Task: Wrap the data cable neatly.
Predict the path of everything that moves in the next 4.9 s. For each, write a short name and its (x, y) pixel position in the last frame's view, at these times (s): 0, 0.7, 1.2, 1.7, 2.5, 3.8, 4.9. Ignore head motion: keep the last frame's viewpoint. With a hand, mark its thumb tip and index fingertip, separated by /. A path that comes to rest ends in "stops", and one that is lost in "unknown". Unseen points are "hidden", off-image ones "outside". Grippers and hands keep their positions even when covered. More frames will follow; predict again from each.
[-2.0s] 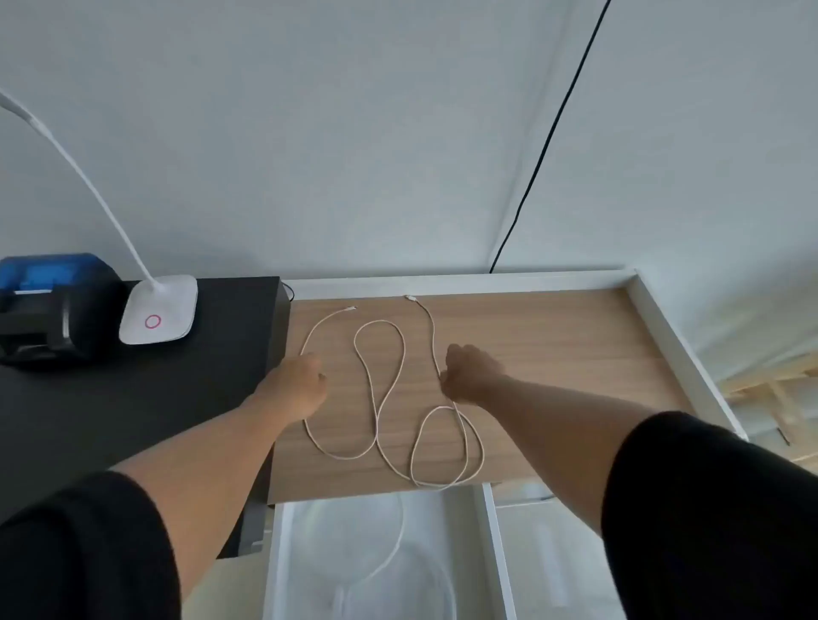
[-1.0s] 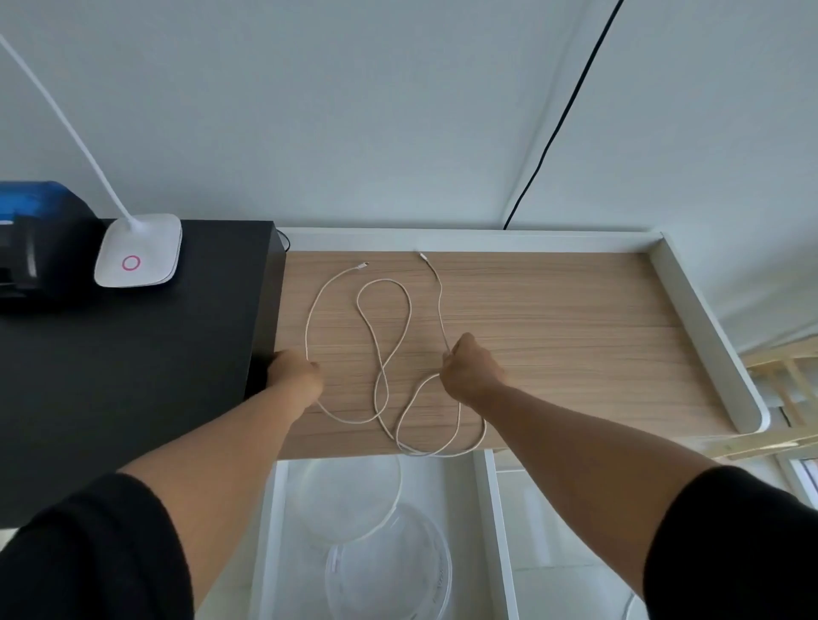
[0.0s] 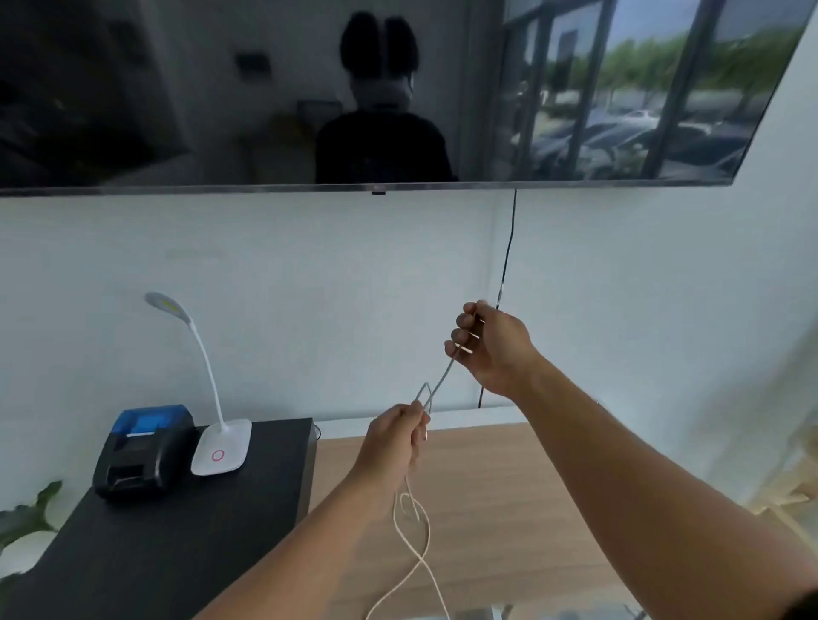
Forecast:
white data cable: (410, 479) (379, 425) (362, 439) (411, 433) (340, 401) (403, 383) (380, 363)
left hand: (416, 408)/(423, 429) (381, 313)/(380, 340) (392, 326)/(392, 354) (412, 330)/(412, 362) (402, 296)/(387, 325) (395, 352)/(389, 383) (367, 350)/(355, 377)
right hand: (475, 311)/(466, 313) (456, 371)/(457, 399) (455, 307)/(447, 306) (470, 189)/(469, 183) (474, 305)/(469, 338) (486, 300)/(465, 276) (507, 261)/(493, 246)

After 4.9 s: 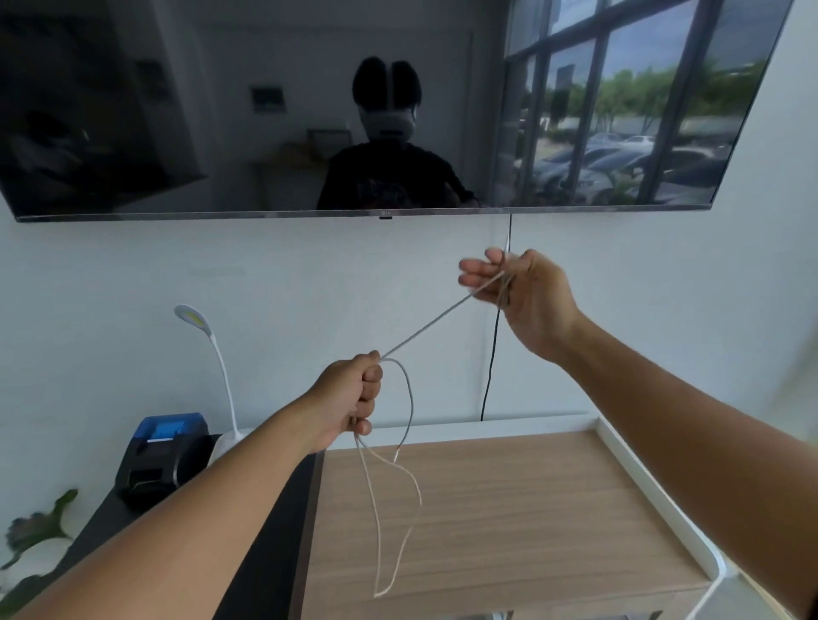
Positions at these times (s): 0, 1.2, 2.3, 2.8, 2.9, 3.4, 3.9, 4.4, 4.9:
white data cable: (387, 364) (409, 381) (428, 339) (420, 417) (432, 398) (456, 328) (429, 439) (446, 358) (434, 325)
left hand: (376, 356)/(365, 379) (383, 399)/(371, 418) (372, 386)/(362, 406) (386, 367)/(376, 391) (379, 360)/(376, 394) (398, 397)/(400, 422) (323, 350)/(328, 355) (335, 410)/(336, 414) (389, 412)/(373, 422)
right hand: (499, 276)/(487, 263) (504, 249)/(473, 257) (482, 275)/(442, 277) (431, 493)/(437, 494) (447, 460)/(447, 456) (461, 302)/(427, 302) (437, 555)/(477, 560) (469, 346)/(459, 324) (435, 260)/(440, 309)

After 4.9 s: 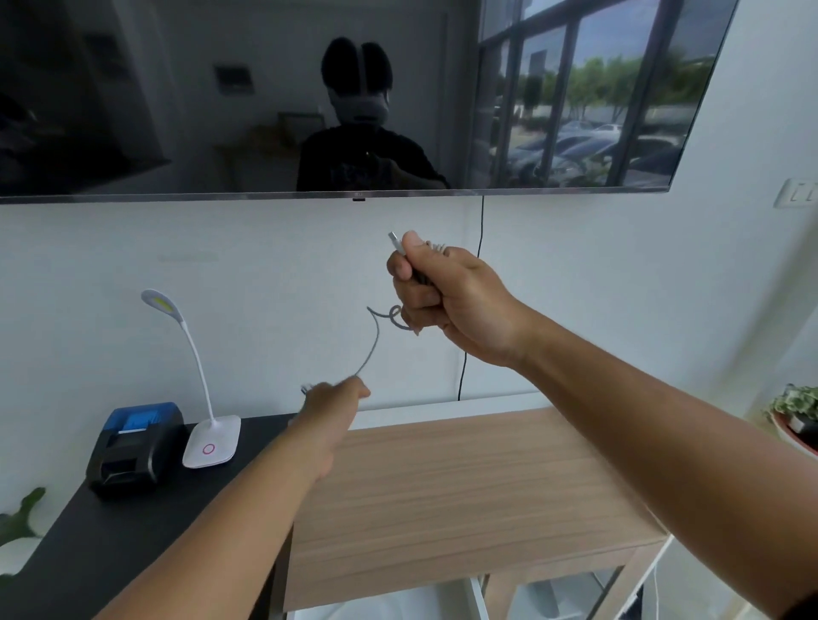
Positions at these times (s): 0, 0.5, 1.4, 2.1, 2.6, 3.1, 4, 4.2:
white data cable: (406, 300) (453, 323) (446, 345) (412, 388) (422, 345) (431, 350) (431, 360) (432, 375)
left hand: (365, 387)/(349, 400) (450, 331)/(471, 363) (403, 356)/(392, 400) (378, 315)/(385, 360) (410, 385)/(416, 390) (410, 366)/(426, 371) (387, 341)/(415, 374) (387, 315)/(427, 361)
right hand: (404, 234)/(409, 281) (418, 222)/(419, 263) (451, 386)/(428, 370) (398, 427)/(397, 434) (410, 315)/(393, 329) (414, 337)/(417, 359) (407, 345)/(403, 385) (401, 361)/(409, 389)

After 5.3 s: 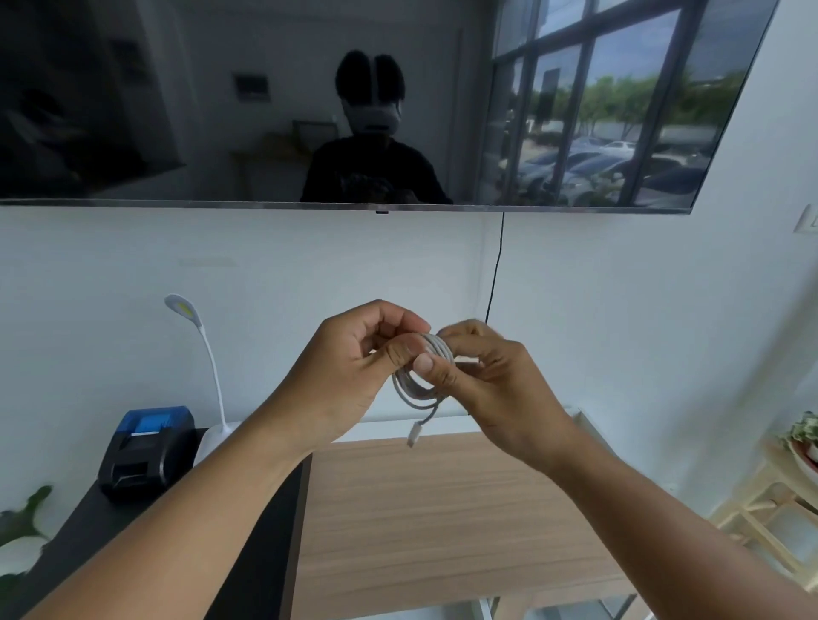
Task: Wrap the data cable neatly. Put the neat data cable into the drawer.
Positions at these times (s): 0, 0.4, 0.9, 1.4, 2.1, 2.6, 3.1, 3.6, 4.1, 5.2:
white data cable: (423, 372) (435, 351) (434, 339) (427, 354) (420, 349) (430, 351) (427, 403) (407, 558) outside outside
left hand: (426, 335)/(425, 329) (387, 357)/(404, 364) (403, 361)/(417, 372) (413, 343)/(408, 364) (397, 345)/(393, 329) (404, 341)/(400, 325) (407, 388)/(409, 377) (393, 546)/(392, 539) outside outside
right hand: (423, 357)/(415, 364) (434, 327)/(435, 354) (434, 320)/(435, 354) (426, 340)/(419, 362) (425, 334)/(421, 364) (432, 331)/(428, 352) (428, 385)/(427, 382) (414, 539)/(407, 526) outside outside

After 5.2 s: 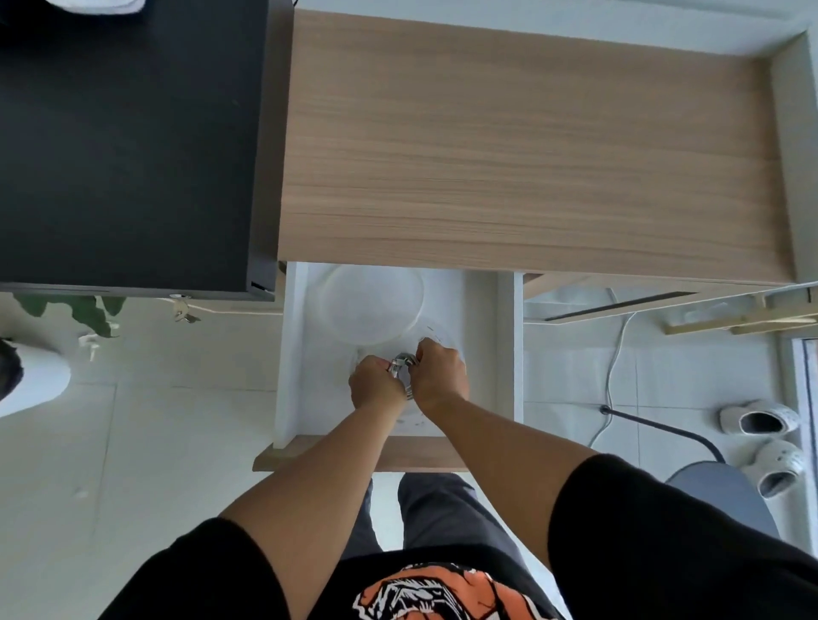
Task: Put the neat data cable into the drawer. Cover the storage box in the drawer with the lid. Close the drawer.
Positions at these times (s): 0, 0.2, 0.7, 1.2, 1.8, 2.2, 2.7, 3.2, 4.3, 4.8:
round translucent plastic lid: (371, 303) (371, 303) (371, 303) (396, 327) (408, 364) (406, 355) stops
left hand: (386, 373)/(392, 376) (388, 370)/(392, 375) (324, 341)/(310, 352) (352, 352)/(347, 353) (376, 383)/(361, 386) (377, 369)/(336, 356) (371, 350)/(349, 327) (392, 338)/(400, 274) (364, 416)/(392, 356) (282, 440)/(263, 443)
right hand: (433, 369)/(423, 370) (420, 368)/(422, 367) (443, 287)/(444, 285) (441, 327)/(451, 319) (453, 379)/(461, 360) (452, 367)/(470, 347) (451, 355)/(467, 331) (451, 354)/(463, 376) (437, 372)/(455, 326) (525, 436)/(538, 434)

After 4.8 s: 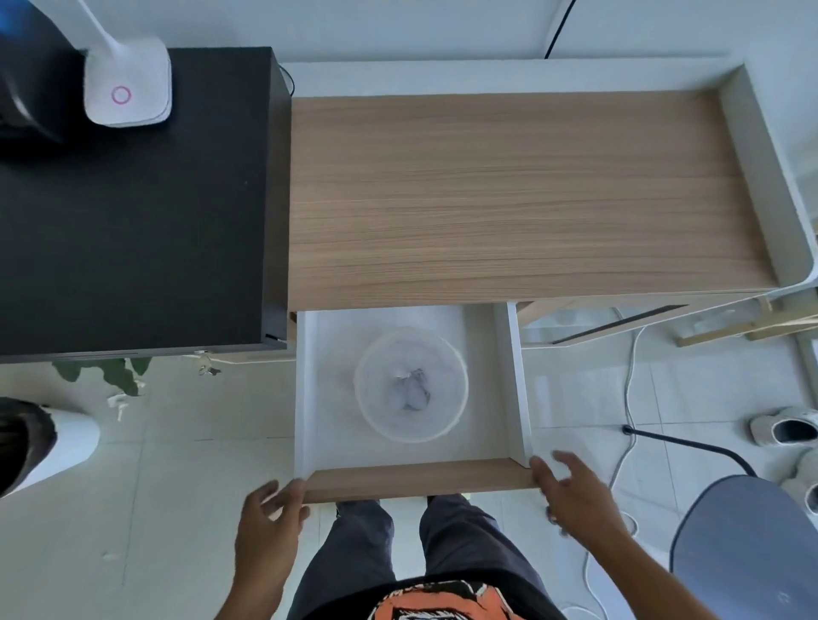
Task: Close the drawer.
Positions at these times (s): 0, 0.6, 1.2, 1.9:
white drawer with wooden front: (412, 398) (407, 348) (409, 317) hidden
left hand: (301, 481)/(284, 485) (306, 398)/(316, 405) (340, 342)/(328, 334) (344, 299)/(337, 276)
right hand: (535, 459)/(549, 457) (529, 378)/(521, 390) (525, 308)/(506, 323) (469, 279)/(481, 271)

